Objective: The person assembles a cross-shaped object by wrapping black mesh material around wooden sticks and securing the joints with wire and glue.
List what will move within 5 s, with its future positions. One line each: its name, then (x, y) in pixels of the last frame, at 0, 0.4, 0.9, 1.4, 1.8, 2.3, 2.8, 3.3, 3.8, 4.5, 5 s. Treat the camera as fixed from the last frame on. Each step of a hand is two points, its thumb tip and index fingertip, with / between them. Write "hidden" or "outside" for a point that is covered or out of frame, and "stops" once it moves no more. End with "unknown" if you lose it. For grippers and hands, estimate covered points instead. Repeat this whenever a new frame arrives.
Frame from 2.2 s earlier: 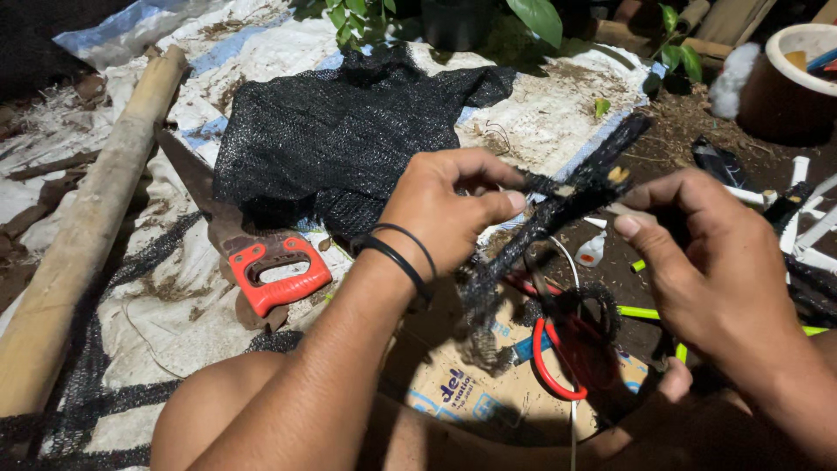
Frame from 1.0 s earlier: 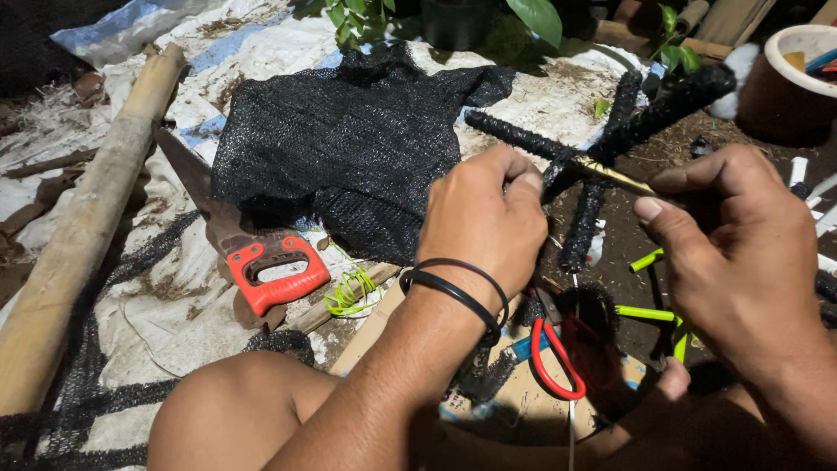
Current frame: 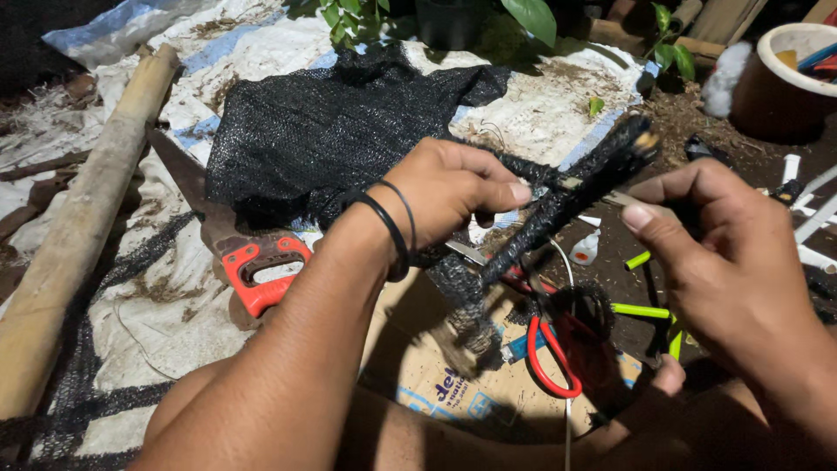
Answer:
black mesh-wrapped stick cross: (565, 192) (581, 171) (596, 172) (593, 173) (591, 178) (564, 210) (559, 217) (554, 219) (561, 217) stops
left hand: (526, 195)/(518, 197) (544, 187)/(543, 177) (550, 171)/(548, 186) (552, 191)/(544, 200) (548, 205)/(552, 199) (496, 210)/(501, 229) (548, 229)/(544, 237) (542, 231)/(535, 239) (539, 224)/(533, 215) (547, 207)/(542, 201) (548, 222)/(541, 220)
right hand: (633, 214)/(639, 208) (657, 186)/(668, 180) (667, 187)/(653, 197) (657, 194)/(642, 213) (664, 177)/(651, 200) (618, 228)/(635, 268) (618, 242)/(623, 265) (611, 267)/(613, 285) (621, 240)/(611, 274) (628, 231)/(626, 274) (621, 243)/(628, 262)

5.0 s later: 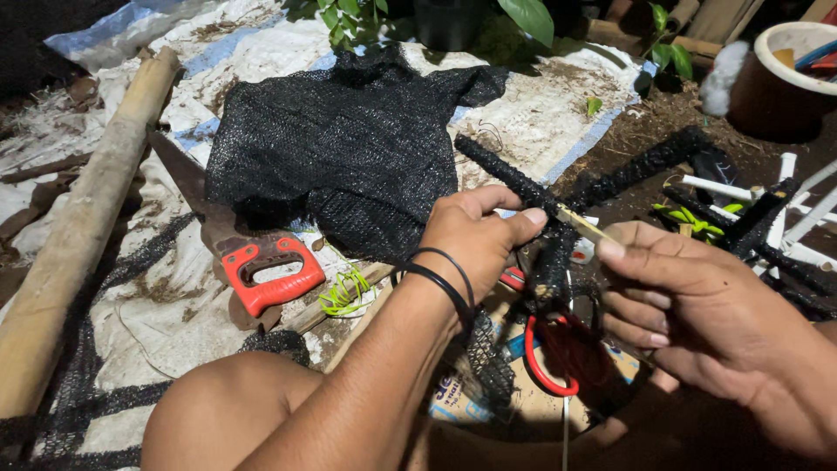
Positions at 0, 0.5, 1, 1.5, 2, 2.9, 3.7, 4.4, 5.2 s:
black mesh-wrapped stick cross: (560, 212) (558, 227) (580, 219) (575, 220) (570, 215) (580, 221) (571, 219) (571, 220) (571, 212)
left hand: (543, 220)/(536, 218) (533, 226)/(521, 225) (558, 219)/(549, 219) (567, 211)/(557, 209) (548, 228)/(531, 230) (561, 233)/(551, 241) (555, 221)/(545, 231) (558, 221)/(548, 234) (573, 222)/(579, 240)
right hand: (616, 241)/(623, 260) (611, 251)/(602, 255) (626, 231)/(622, 272) (609, 270)/(624, 294) (582, 249)/(572, 250) (606, 244)/(609, 263) (601, 239)/(590, 261) (598, 238)/(589, 261) (604, 231)/(586, 249)

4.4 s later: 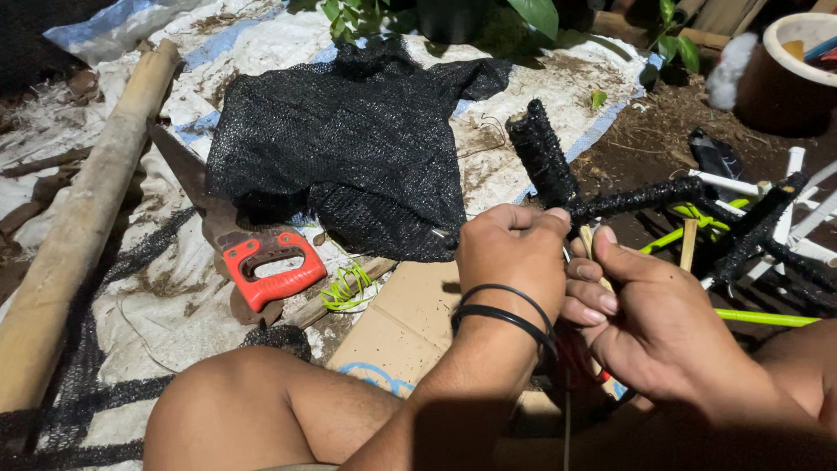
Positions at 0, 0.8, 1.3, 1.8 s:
left hand: (559, 213)/(550, 226) (575, 213)/(581, 232) (571, 223)/(565, 232) (564, 228)/(568, 246)
right hand: (600, 230)/(591, 253) (607, 223)/(588, 242) (594, 236)/(594, 264) (585, 232)/(565, 249)

